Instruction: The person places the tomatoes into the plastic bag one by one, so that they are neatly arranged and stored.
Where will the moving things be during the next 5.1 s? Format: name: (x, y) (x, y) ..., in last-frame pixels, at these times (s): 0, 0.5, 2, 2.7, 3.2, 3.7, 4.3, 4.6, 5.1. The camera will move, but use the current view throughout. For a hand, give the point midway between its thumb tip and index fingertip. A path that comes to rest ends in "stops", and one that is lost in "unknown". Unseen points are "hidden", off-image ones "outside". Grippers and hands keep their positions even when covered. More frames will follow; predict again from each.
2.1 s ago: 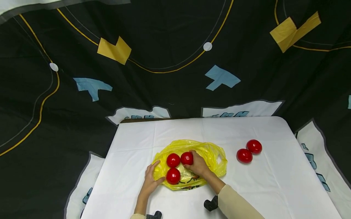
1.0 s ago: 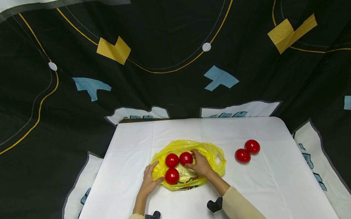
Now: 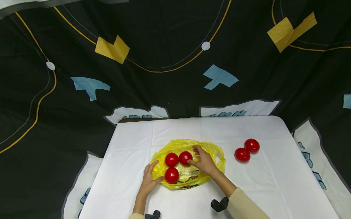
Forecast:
right hand: (186, 153) (195, 149) (240, 150) (239, 154) stops

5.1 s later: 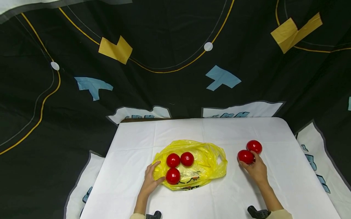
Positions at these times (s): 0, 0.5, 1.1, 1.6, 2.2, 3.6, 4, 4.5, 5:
red tomato: (246, 157) (241, 153) (236, 152) (229, 152) (212, 157) (189, 171) (187, 173) stops
right hand: (242, 156) (237, 152) (231, 150) (224, 151) (207, 156) (184, 170) (182, 171) stops

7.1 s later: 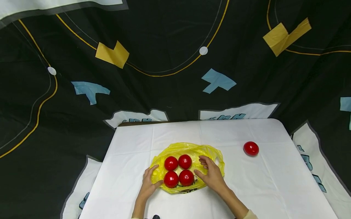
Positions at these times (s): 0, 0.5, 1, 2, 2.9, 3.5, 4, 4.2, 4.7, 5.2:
red tomato: (251, 148) (251, 148) (251, 148) (251, 148) (251, 148) (250, 148) (251, 148) (252, 149) (247, 148) (240, 148)
right hand: (192, 163) (211, 154) (225, 152) (248, 150) (249, 150) (248, 149) (248, 149) (249, 149) (243, 148) (236, 148)

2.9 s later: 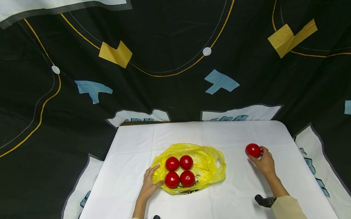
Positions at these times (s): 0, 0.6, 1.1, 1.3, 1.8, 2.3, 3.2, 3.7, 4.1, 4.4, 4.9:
red tomato: (253, 150) (253, 150) (253, 150) (254, 151) (249, 150) (242, 150) (218, 159) (206, 163) (202, 167) (201, 167) (200, 169)
right hand: (251, 152) (250, 150) (250, 151) (251, 150) (245, 150) (238, 149) (214, 158) (202, 162) (197, 165) (197, 166) (196, 168)

